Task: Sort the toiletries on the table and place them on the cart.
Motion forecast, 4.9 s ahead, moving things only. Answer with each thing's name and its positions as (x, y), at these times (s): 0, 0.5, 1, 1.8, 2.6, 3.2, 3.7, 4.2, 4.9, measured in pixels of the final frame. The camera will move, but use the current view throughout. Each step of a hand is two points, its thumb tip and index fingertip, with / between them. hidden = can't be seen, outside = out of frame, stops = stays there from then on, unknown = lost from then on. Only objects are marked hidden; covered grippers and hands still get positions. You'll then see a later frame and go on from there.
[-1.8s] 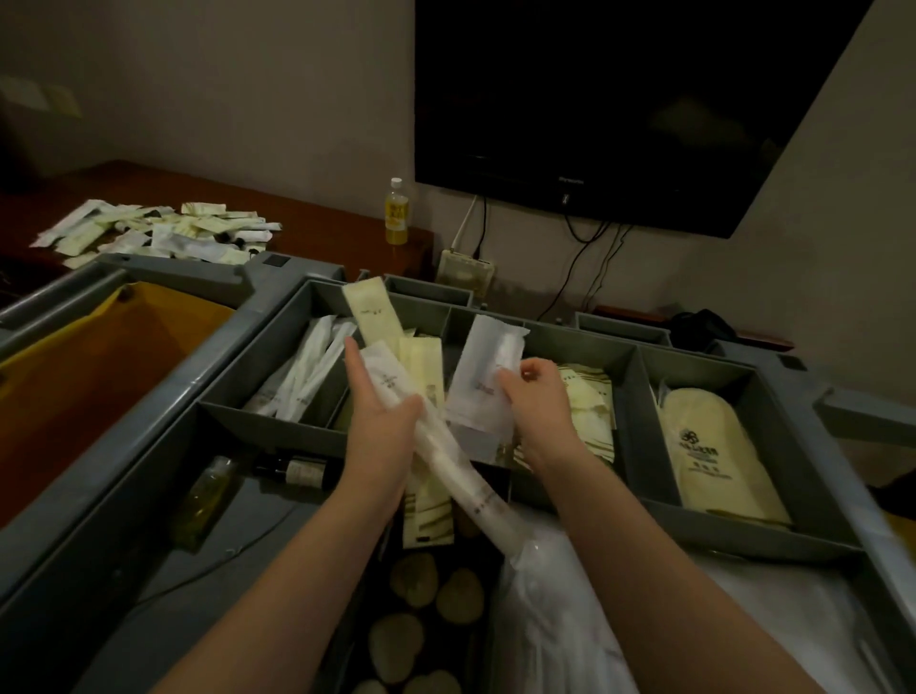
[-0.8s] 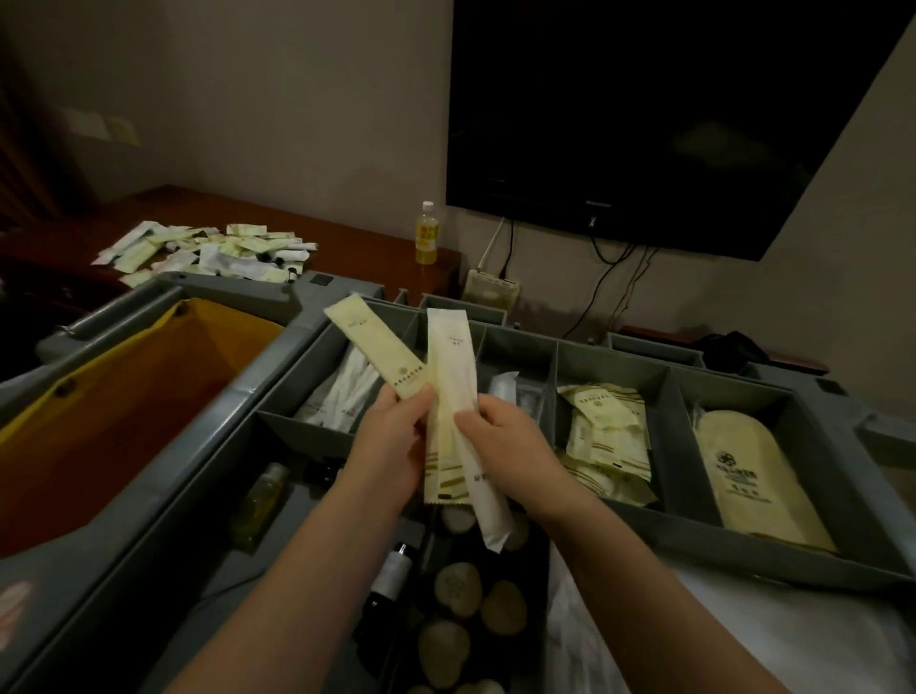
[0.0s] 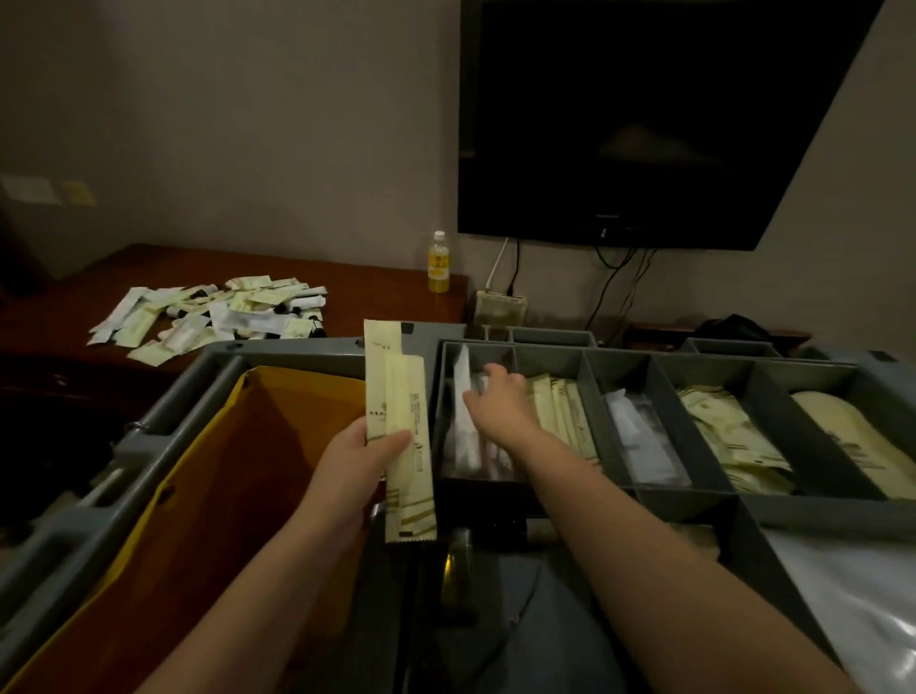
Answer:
pair of long yellow packets: (401, 432) (402, 424) (399, 424) (393, 424) (542, 410) (549, 416) (554, 419) (554, 419) hidden
left hand: (408, 430)/(407, 408) (405, 424)/(404, 405) (403, 423)/(402, 405) (396, 421)/(396, 401) (531, 414)/(549, 428) (506, 474)/(522, 486) (482, 562)/(510, 563) outside outside
right hand: (470, 386)/(483, 362) (470, 429)/(465, 412) (484, 420)/(483, 382) (466, 439)/(481, 414) (551, 391)/(537, 390) unknown

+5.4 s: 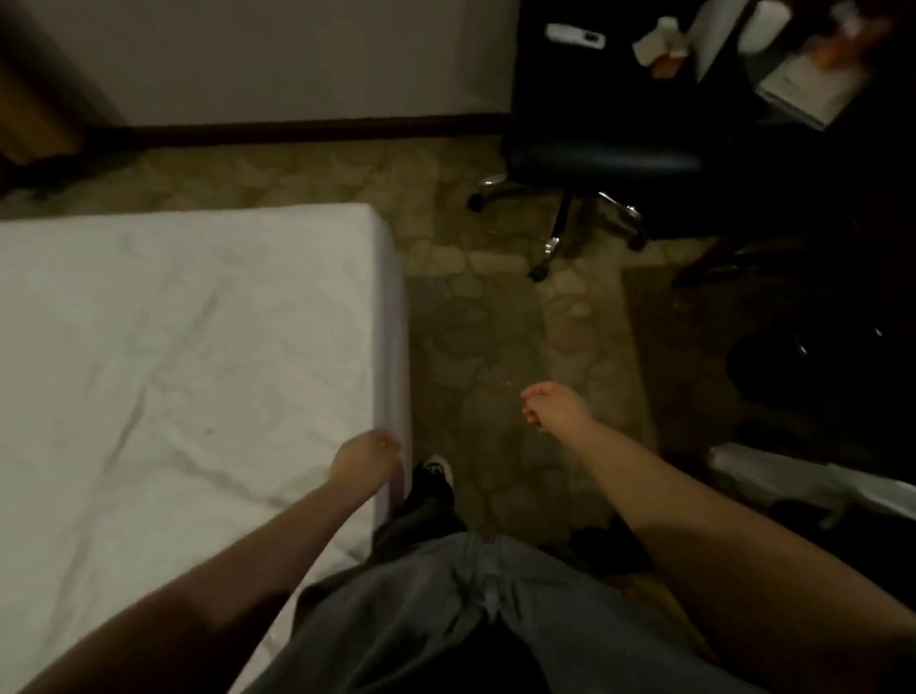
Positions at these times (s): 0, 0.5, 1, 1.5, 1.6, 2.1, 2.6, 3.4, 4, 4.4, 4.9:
left hand: (387, 446)/(396, 455) (735, 280)/(729, 290) outside outside outside outside outside outside outside outside outside
right hand: (527, 404)/(513, 410) (779, 405)/(759, 412) outside outside outside outside outside outside outside outside outside

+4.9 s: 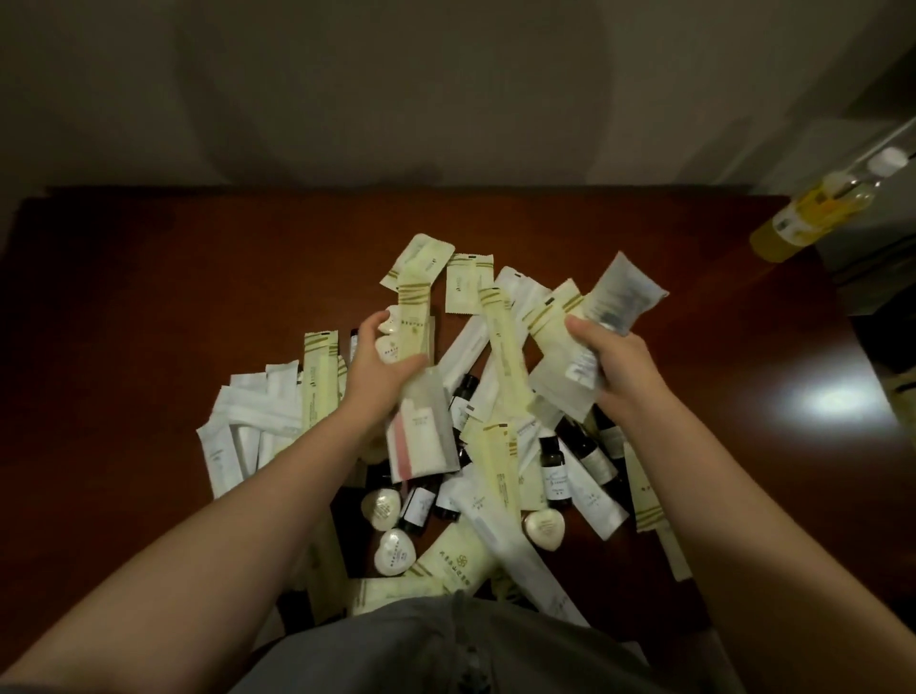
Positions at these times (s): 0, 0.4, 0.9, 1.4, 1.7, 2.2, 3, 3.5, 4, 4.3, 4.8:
frosted razor pouch: (598, 335) (460, 379) (403, 404) (350, 423) (351, 445) (314, 460) (313, 455) (319, 466) (330, 556) outside outside
frosted pouch with red stripe: (421, 429) (409, 448) (353, 465) (308, 496) (309, 505) (271, 522) (274, 523) (276, 541) (283, 684) outside outside
long yellow packets with gold stripes: (414, 332) (384, 322) (341, 331) (308, 342) (304, 362) (263, 372) (255, 371) (254, 380) (218, 456) outside outside
small yellow sachet: (551, 323) (407, 385) (358, 392) hidden hidden hidden hidden hidden hidden hidden hidden
wide yellow sachet: hidden hidden hidden hidden hidden (359, 465) (363, 460) (369, 471) (380, 557) hidden hidden
small dark bottle with white label: (419, 504) (419, 504) (419, 504) (419, 504) (419, 504) (420, 485) (421, 455) (434, 351) (435, 495) outside hidden
small dark bottle with white label: hidden (447, 505) (447, 505) hidden hidden hidden hidden (456, 385) (453, 550) outside hidden
small heart-shaped soap: (388, 348) (365, 347) hidden hidden hidden hidden hidden hidden hidden hidden hidden
left hand: (425, 356)/(393, 312) (406, 348)/(378, 326) (363, 353)/(368, 339) (358, 396)/(376, 381) (352, 414)/(359, 396) (315, 429)/(330, 410) (306, 425)/(321, 405) (311, 439)/(317, 421) (306, 525)/(310, 491) outside outside
right hand: (557, 325)/(563, 322) (416, 389)/(422, 368) (356, 398)/(366, 381) (301, 418)/(346, 385) (369, 398)/(412, 377) (402, 462)/(443, 423) (409, 457)/(432, 406) (435, 331)/(463, 294) (426, 450)/(454, 417) outside unknown

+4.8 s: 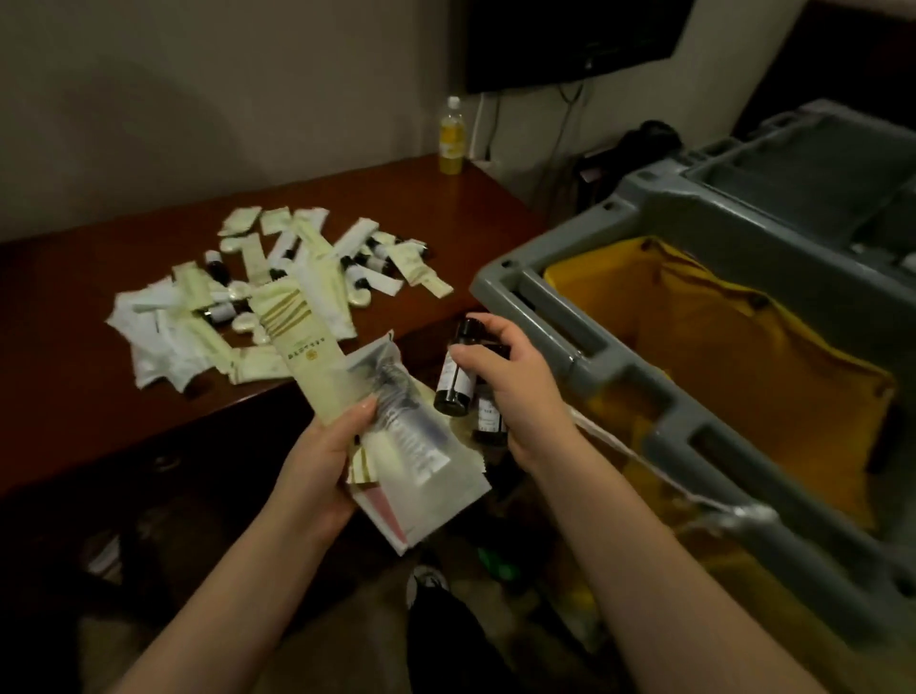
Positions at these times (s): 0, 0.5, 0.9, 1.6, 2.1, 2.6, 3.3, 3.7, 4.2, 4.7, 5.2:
frosted razor pouch: (408, 432) (690, 492) outside (886, 225) (911, 233) (883, 226) (880, 231) (870, 232) stops
frosted pouch with red stripe: (386, 514) (675, 583) outside (891, 279) outside (898, 274) (895, 279) (885, 279) stops
long yellow packets with gold stripes: (308, 351) (608, 383) (888, 285) (859, 166) outside (872, 192) (853, 195) (844, 198) (853, 196) (846, 202) (849, 202)
wide yellow sachet: hidden hidden outside (911, 227) (914, 224) (893, 219) (894, 225) (884, 223) stops
small dark bottle with white label: (458, 369) (912, 482) outside outside (898, 215) (897, 215) outside (905, 226) outside stops
small dark bottle with white label: (491, 408) outside outside outside (898, 225) (898, 225) outside stops
small dark bottle with white label: hidden outside outside outside outside outside outside outside outside (914, 263) outside
left hand: (379, 396)/(385, 377) (679, 443)/(661, 417) outside/(903, 314) (888, 199)/(864, 192) outside/(891, 210) (896, 204)/(855, 206) (885, 212)/(848, 210) (877, 213)/(835, 212) stops
right hand: (445, 349)/(460, 314) (836, 434)/(883, 412) outside outside (874, 219)/(863, 201) (876, 213)/(860, 193) outside (888, 228)/(881, 204) outside/(906, 253) outside/(895, 264) outside/(910, 214)

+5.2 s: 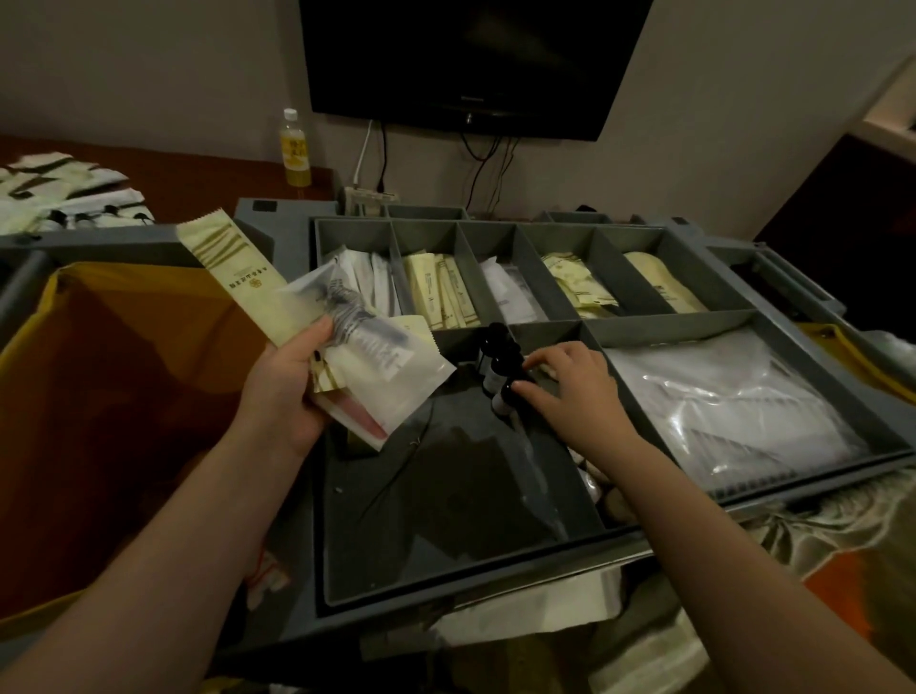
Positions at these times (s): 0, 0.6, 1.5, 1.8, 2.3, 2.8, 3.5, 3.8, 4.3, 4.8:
frosted razor pouch: (365, 341) (365, 341) (361, 335) (356, 332) (344, 327) (311, 315) (370, 341) (374, 348) (419, 373) (491, 286)
frosted pouch with red stripe: (358, 415) (360, 416) (355, 412) (350, 407) (341, 399) (320, 385) (358, 417) (358, 422) (391, 450) (436, 437)
long yellow packets with gold stripes: (246, 278) (247, 276) (240, 277) (229, 273) (213, 271) (170, 280) (251, 268) (258, 268) (320, 275) (350, 273)
wide yellow sachet: (409, 341) (409, 338) (405, 333) (398, 327) (389, 320) (356, 302) (414, 341) (416, 344) (433, 357) (452, 371)
small dark bottle with beige label: (434, 371) (434, 371) (434, 371) (434, 371) (434, 371) (414, 383) (518, 415) (516, 410) hidden hidden
left hand: (333, 316)/(327, 304) (332, 314)/(323, 303) (326, 311)/(320, 302) (318, 307)/(315, 295) (310, 303)/(308, 294) (278, 297)/(277, 295) (337, 312)/(329, 299) (342, 314)/(337, 302) (388, 333)/(388, 314) (423, 337)/(423, 306)
right hand: (512, 379)/(523, 355) (483, 388)/(522, 326) (466, 363)/(454, 314) (471, 383)/(466, 350) (448, 380)/(447, 369) (401, 377)/(399, 360) (511, 401)/(528, 378) (510, 392)/(525, 365) (410, 370)/(433, 333) (488, 291)/(484, 295)

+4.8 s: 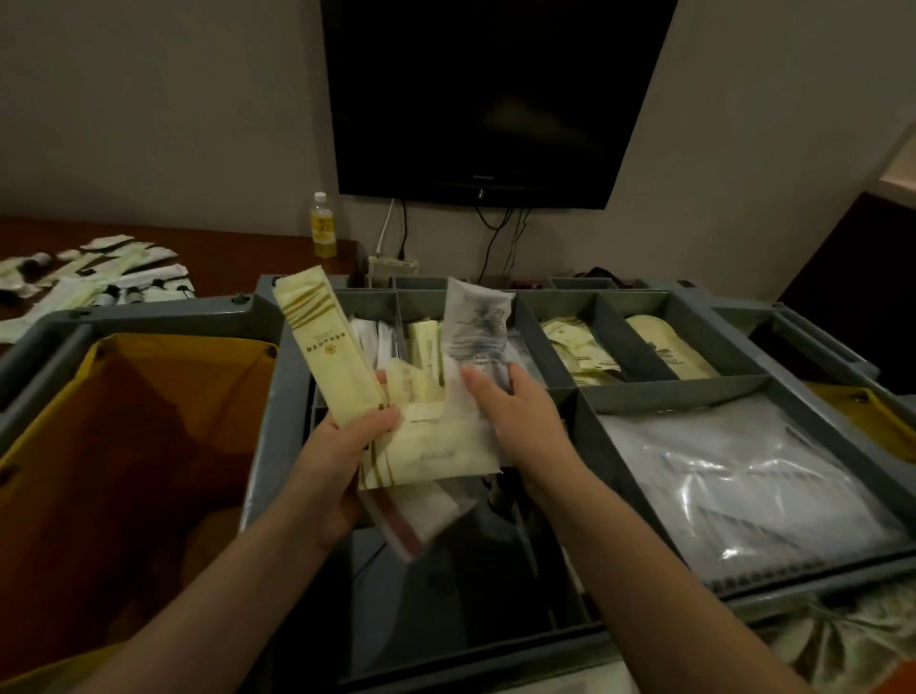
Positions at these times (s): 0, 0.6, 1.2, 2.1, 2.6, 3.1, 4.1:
frosted razor pouch: (475, 358) (511, 343) (554, 323) stops
frosted pouch with red stripe: (412, 512) (457, 453) (567, 458) (606, 445) (558, 433) (561, 419) (524, 396)
long yellow packets with gold stripes: (335, 351) (352, 347) (497, 299) (550, 286) (495, 297) (480, 301) (440, 304)
small yellow sachet: (409, 384) (408, 356) (528, 338) (597, 325) (610, 332) (610, 332) hidden
wide yellow sachet: (431, 444) (448, 395) (569, 406) (605, 395) (556, 386) (555, 368) (581, 349)
small heart-shaped soap: hidden hidden hidden (586, 341) (533, 342) (523, 335) hidden
left hand: (402, 410)/(405, 379) (420, 374)/(415, 345) (556, 368)/(546, 338) (604, 369)/(585, 331) (545, 360)/(532, 324) (529, 340)/(521, 319) (490, 333)/(481, 312)
right hand: (466, 366)/(465, 368) (523, 365)/(508, 349) (547, 341)/(529, 342) (615, 305)/(632, 284) (603, 326)/(606, 296) (565, 362)/(556, 326) (578, 336)/(596, 365)

